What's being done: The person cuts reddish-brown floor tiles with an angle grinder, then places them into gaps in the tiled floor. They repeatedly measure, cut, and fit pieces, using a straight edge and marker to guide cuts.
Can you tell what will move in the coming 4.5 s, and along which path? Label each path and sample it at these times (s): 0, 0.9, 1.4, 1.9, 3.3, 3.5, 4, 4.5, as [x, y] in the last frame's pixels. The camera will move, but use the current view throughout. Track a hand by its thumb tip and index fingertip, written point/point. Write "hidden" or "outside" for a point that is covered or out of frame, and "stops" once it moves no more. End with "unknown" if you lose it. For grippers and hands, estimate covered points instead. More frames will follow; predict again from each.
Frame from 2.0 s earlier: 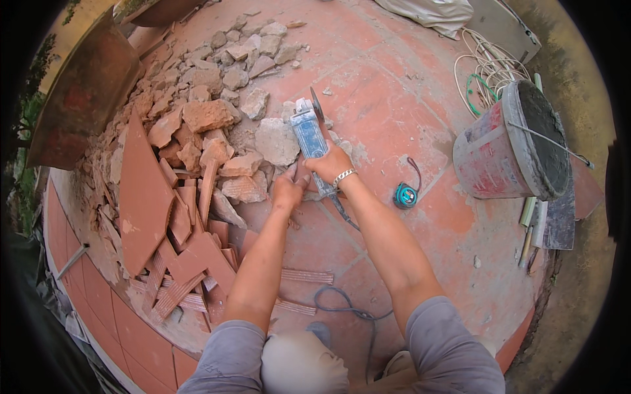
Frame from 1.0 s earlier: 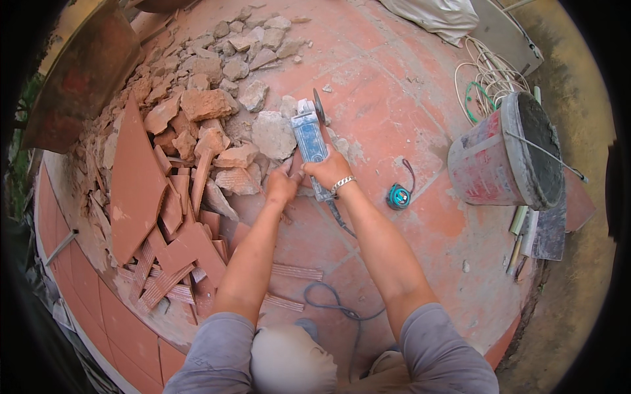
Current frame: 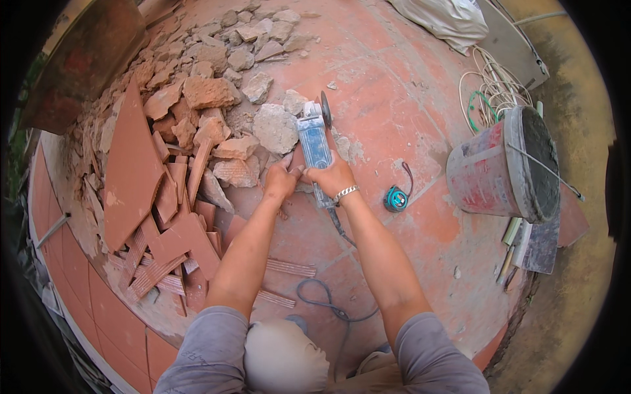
blue angle grinder: [315, 148] [316, 154] [317, 159] [320, 167] [326, 192] [325, 194] [327, 199] hidden
triangular reddish-brown tile piece: [300, 155] [299, 154] [300, 153] [301, 153] [312, 136] [310, 137] [310, 141] [312, 145]
right hand: [307, 171]/[322, 161] [310, 178]/[323, 166] [310, 182]/[324, 170] [312, 192]/[326, 176] [317, 217]/[333, 196] [318, 220]/[333, 198] [319, 226]/[334, 201] unknown

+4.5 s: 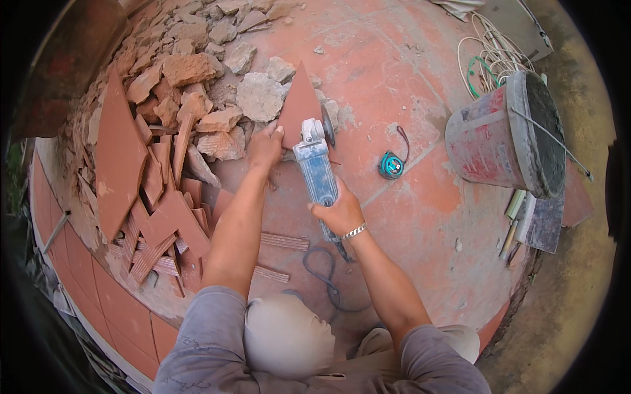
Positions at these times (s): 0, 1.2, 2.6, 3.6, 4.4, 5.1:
blue angle grinder: hidden [324, 195] [305, 139] [300, 119] [306, 134] [308, 145]
triangular reddish-brown tile piece: [300, 111] [302, 118] [299, 87] [308, 106] [299, 84] [294, 100]

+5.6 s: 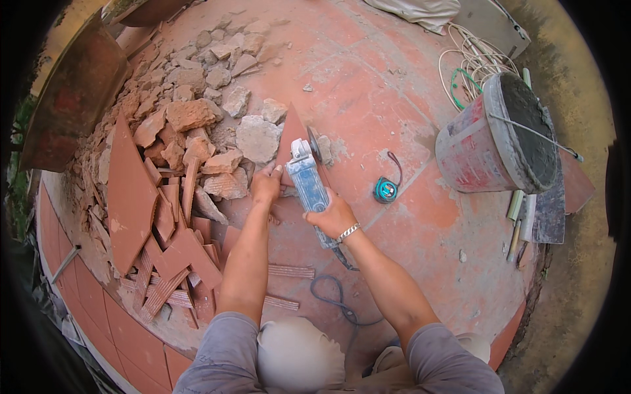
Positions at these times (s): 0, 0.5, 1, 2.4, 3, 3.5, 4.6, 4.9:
blue angle grinder: [309, 187] [312, 192] [314, 198] [321, 210] [322, 216] [323, 218] [323, 219] [331, 221]
triangular reddish-brown tile piece: [291, 140] [293, 141] [293, 145] [296, 151] stops
right hand: [306, 216]/[321, 192] [309, 221]/[325, 196] [311, 227]/[325, 204] [318, 238]/[330, 215] [320, 244]/[332, 224] [321, 247]/[333, 228] [320, 247]/[333, 224] [326, 250]/[337, 227]

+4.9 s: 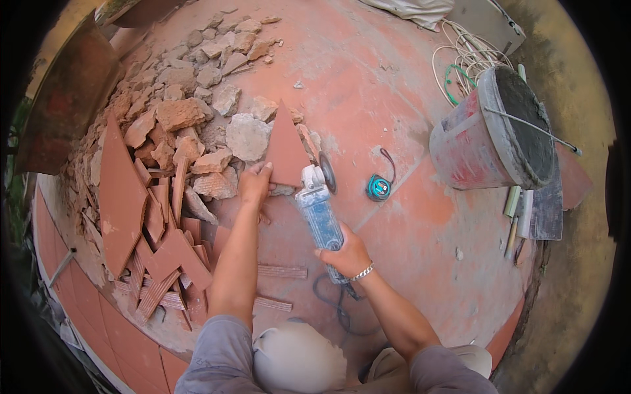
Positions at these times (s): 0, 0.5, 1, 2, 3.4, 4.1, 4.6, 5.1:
blue angle grinder: [322, 220] [370, 205] [387, 212] [415, 229] hidden hidden hidden hidden
triangular reddish-brown tile piece: [287, 153] [288, 156] [288, 156] hidden [496, 352] [488, 368] [464, 377] [464, 376]
aluminium straight edge: hidden hidden hidden outside [461, 385] outside stops
left hand: [270, 165]/[269, 165] [349, 285]/[356, 247] [328, 242]/[324, 213] [328, 155]/[295, 119] [491, 362]/[499, 338] [479, 374]/[495, 358] [451, 384]/[468, 371] [448, 385]/[466, 372]
right hand: [318, 250]/[329, 226] [365, 228]/[360, 217] [373, 243]/[396, 216] [421, 307]/[431, 294] outside outside stops

